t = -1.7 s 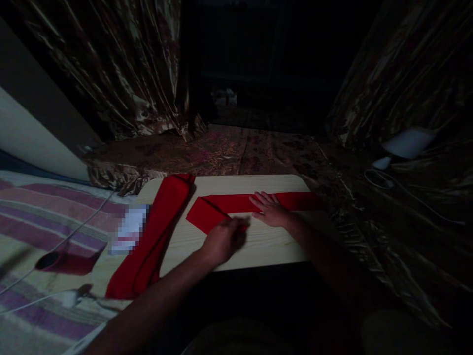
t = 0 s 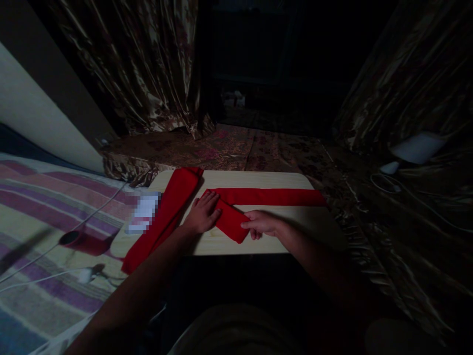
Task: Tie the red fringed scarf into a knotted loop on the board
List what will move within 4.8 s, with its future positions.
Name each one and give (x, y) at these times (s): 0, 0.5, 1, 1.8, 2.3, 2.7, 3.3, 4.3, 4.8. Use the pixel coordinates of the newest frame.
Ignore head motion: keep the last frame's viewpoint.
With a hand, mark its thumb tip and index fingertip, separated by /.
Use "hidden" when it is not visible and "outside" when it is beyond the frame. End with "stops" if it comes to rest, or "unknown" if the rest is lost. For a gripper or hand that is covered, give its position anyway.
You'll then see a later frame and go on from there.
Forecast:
red scarf: (244, 196) (237, 194) (240, 193) (246, 191) (238, 186) stops
left hand: (218, 208)/(218, 196) (248, 235)/(257, 225) (252, 224)/(248, 212) (247, 211)/(237, 205) (220, 199)/(218, 184) (216, 204)/(216, 192) (215, 196)/(214, 192) (221, 187)/(217, 177) (227, 188)/(221, 181)
right hand: (239, 227)/(239, 224) (236, 183)/(240, 183) (248, 182)/(249, 182) (275, 177)/(270, 172) (265, 212)/(263, 210) (264, 218)/(264, 217) (271, 211)/(270, 211) (283, 194)/(287, 184) (286, 192)/(289, 184)

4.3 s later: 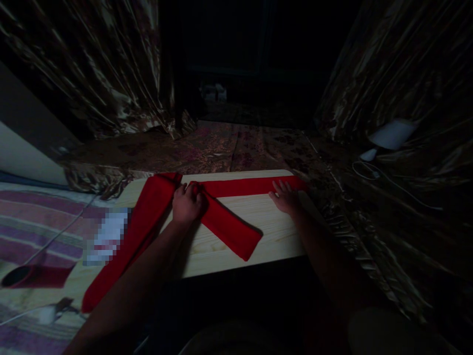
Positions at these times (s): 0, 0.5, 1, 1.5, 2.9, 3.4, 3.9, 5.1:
left hand: (202, 193)/(196, 183) (208, 194)/(202, 186) (201, 192)/(204, 185) (195, 194)/(199, 189) (202, 195)/(204, 192) unknown
right hand: (270, 193)/(274, 182) (273, 191)/(276, 182) (282, 188)/(285, 189) (222, 229)/(230, 219) (196, 239)/(188, 234) (212, 257)/(214, 243) (206, 217)/(204, 201) (239, 223)/(230, 218)

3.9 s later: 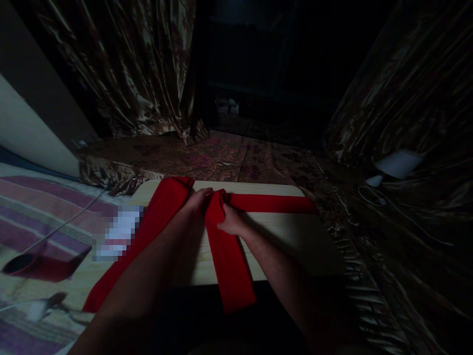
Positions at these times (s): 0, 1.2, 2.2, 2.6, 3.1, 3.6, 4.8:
left hand: (216, 188)/(216, 192) (214, 191)/(210, 188) (212, 198)/(213, 186) (204, 195)/(204, 184) (204, 197)/(204, 185) (202, 198)/(204, 187) (211, 199)/(206, 188)
right hand: (215, 225)/(214, 208) (249, 235)/(240, 229) (261, 258)/(255, 255) (268, 271)/(253, 258) (258, 213)/(260, 197) (271, 208)/(271, 196) (282, 205)/(284, 196)

